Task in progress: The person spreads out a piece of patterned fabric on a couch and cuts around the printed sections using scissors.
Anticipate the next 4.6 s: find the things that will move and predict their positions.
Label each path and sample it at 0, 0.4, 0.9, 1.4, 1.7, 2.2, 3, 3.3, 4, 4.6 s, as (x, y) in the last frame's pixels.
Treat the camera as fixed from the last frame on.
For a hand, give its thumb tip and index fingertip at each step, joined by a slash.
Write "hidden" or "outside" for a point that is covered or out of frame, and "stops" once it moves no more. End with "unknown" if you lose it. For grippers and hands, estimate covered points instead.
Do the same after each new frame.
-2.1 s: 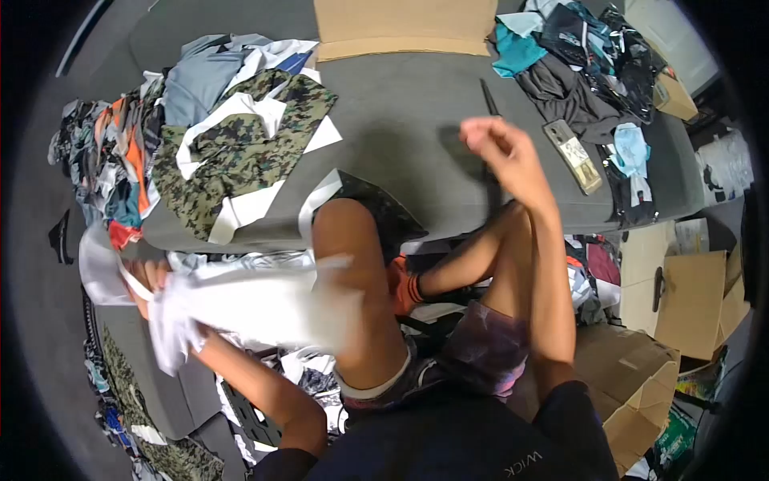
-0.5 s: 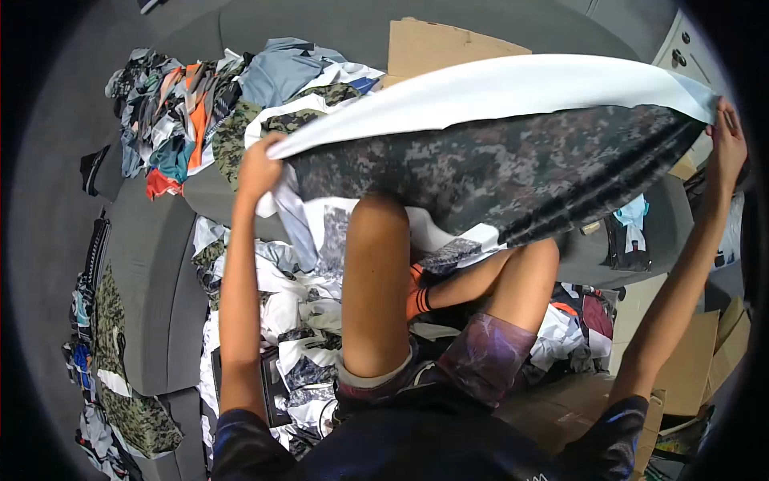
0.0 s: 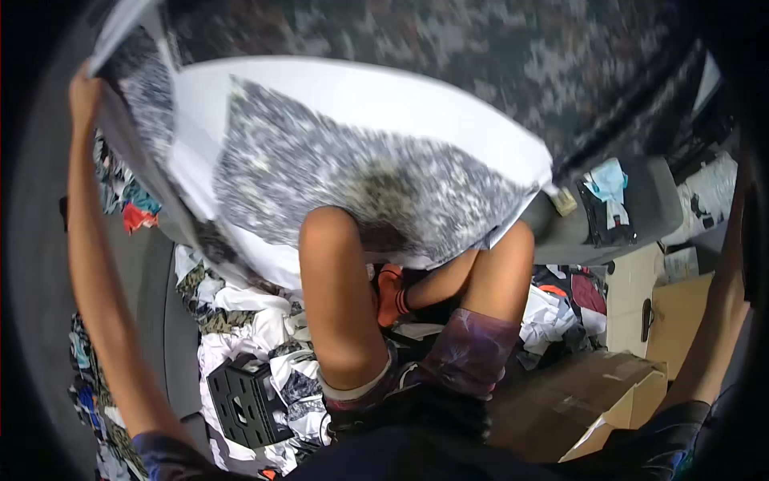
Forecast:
camouflage-printed white fabric sheet: (396, 120) (353, 145) (358, 151) (385, 133) (406, 166) (405, 169) (396, 155) (398, 146) (386, 142) (385, 137)
left hand: (93, 81)/(96, 63) outside (187, 97)/(200, 82) (275, 47)/(261, 27) (342, 174)/(339, 154) (331, 98)/(327, 100) (328, 139)/(324, 122) (336, 127)/(335, 107) (325, 171)/(328, 153) (346, 103)/(344, 101)

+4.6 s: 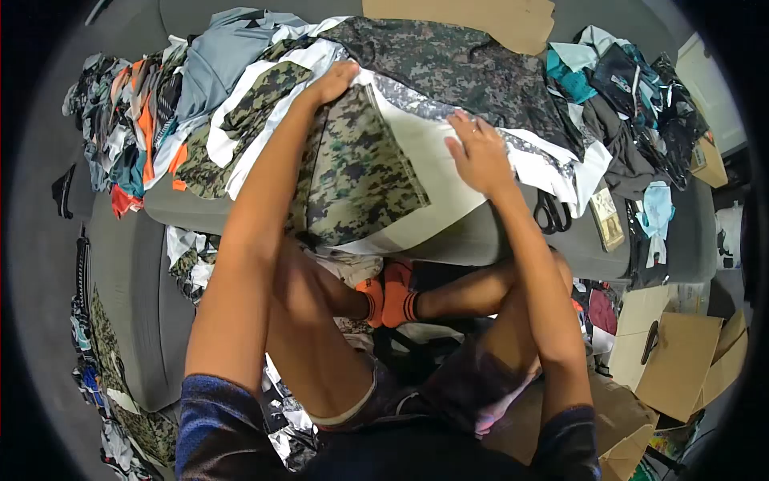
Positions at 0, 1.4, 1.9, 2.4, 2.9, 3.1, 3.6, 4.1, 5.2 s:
camouflage-printed white fabric sheet: (408, 120) (422, 138) (425, 137) (402, 128) (393, 134) (404, 135) (406, 146) (408, 152) (408, 161)
black scissors: (548, 204) (548, 204) (548, 204) (547, 206) (530, 298) (494, 313) (474, 305) (462, 263) (458, 263)
left hand: (360, 70)/(359, 67) (330, 175)/(331, 133) (350, 181)/(355, 136) (450, 188)/(469, 171) (485, 192)/(509, 180) (494, 189)/(513, 181) (546, 224)/(528, 183) (551, 227)/(536, 184) (550, 226)/(536, 186)
right hand: (457, 136)/(456, 117) (448, 235)/(446, 215) (520, 221)/(521, 205) (551, 219)/(558, 208) (529, 348)/(524, 326) (493, 370)/(490, 346) (465, 355)/(468, 355) (460, 322)/(473, 322) (461, 323)/(481, 326)

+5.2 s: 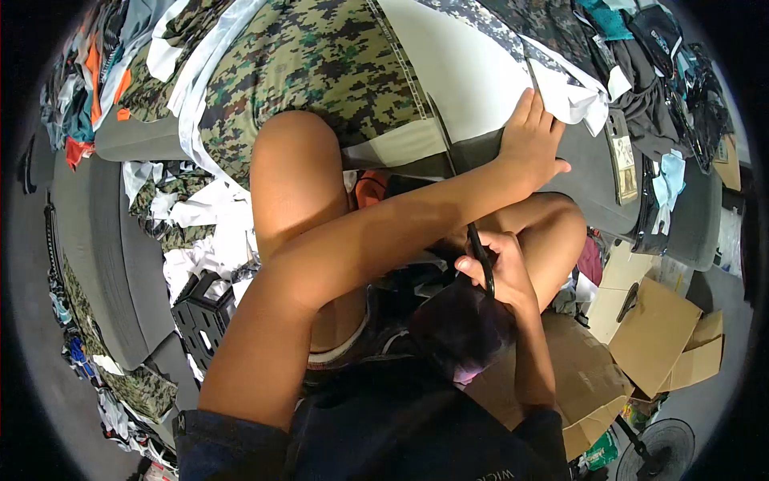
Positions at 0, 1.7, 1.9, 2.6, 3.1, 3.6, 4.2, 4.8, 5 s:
black scissors: (457, 186) hidden (454, 176) (453, 175) (453, 178) (447, 164) stops

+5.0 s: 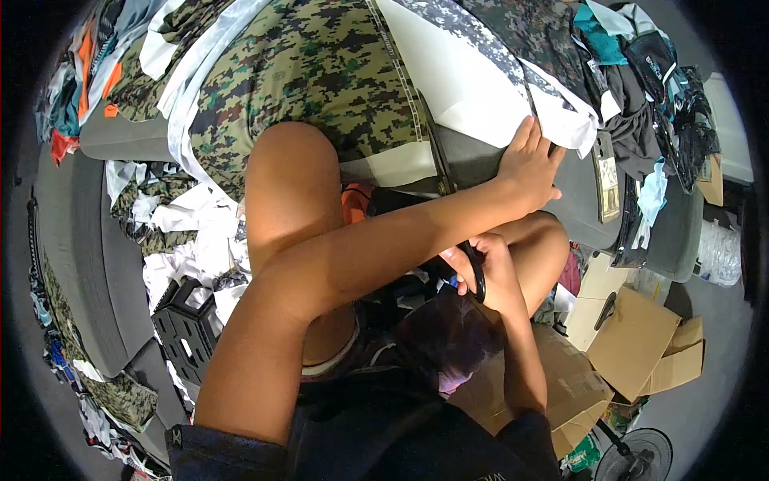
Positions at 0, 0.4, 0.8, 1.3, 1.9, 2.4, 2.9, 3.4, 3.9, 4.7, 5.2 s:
camouflage-printed white fabric sheet: (392, 69) (391, 70) (390, 68) (390, 66) (404, 28) (395, 44) (405, 48) (405, 49) (405, 50) (399, 50) (396, 50)
right hand: (442, 250)/(442, 256) (444, 251)/(444, 257) (441, 251)/(445, 263) (444, 254)/(452, 273) (449, 232)/(461, 266) (438, 215)/(459, 253) stops

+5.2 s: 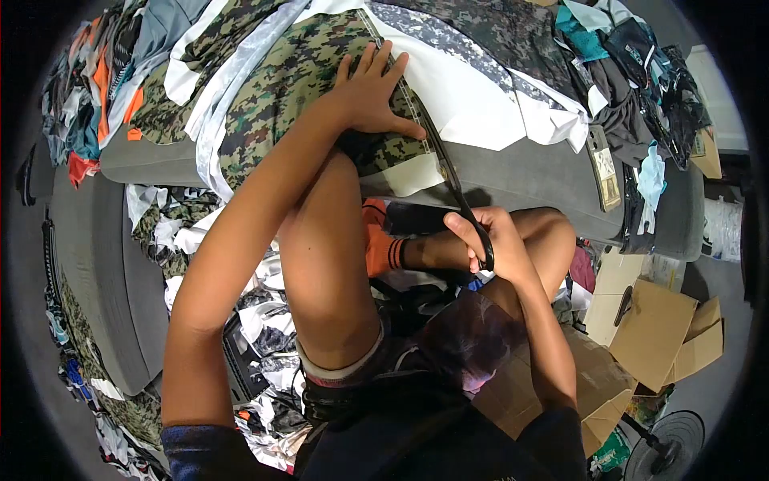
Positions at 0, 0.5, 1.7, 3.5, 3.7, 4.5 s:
black scissors: hidden (453, 182) (441, 153) hidden (441, 156) (442, 164)

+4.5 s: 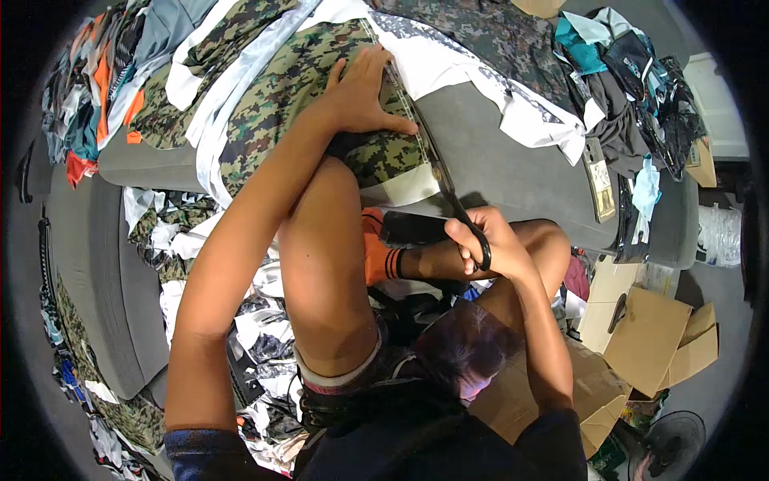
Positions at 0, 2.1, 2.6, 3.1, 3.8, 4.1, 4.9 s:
camouflage-printed white fabric sheet: (399, 70) hidden hidden hidden (390, 58) (360, 58) (386, 82)
black scissors: (442, 178) (435, 157) (436, 156) (436, 157) (470, 78) (429, 55) (501, 124)
right hand: (447, 220)/(466, 254) (434, 186)/(456, 229) (431, 190)/(461, 231) (434, 190)/(457, 233) (452, 125)/(468, 143) (443, 99)/(454, 101) (489, 174)/(498, 178)

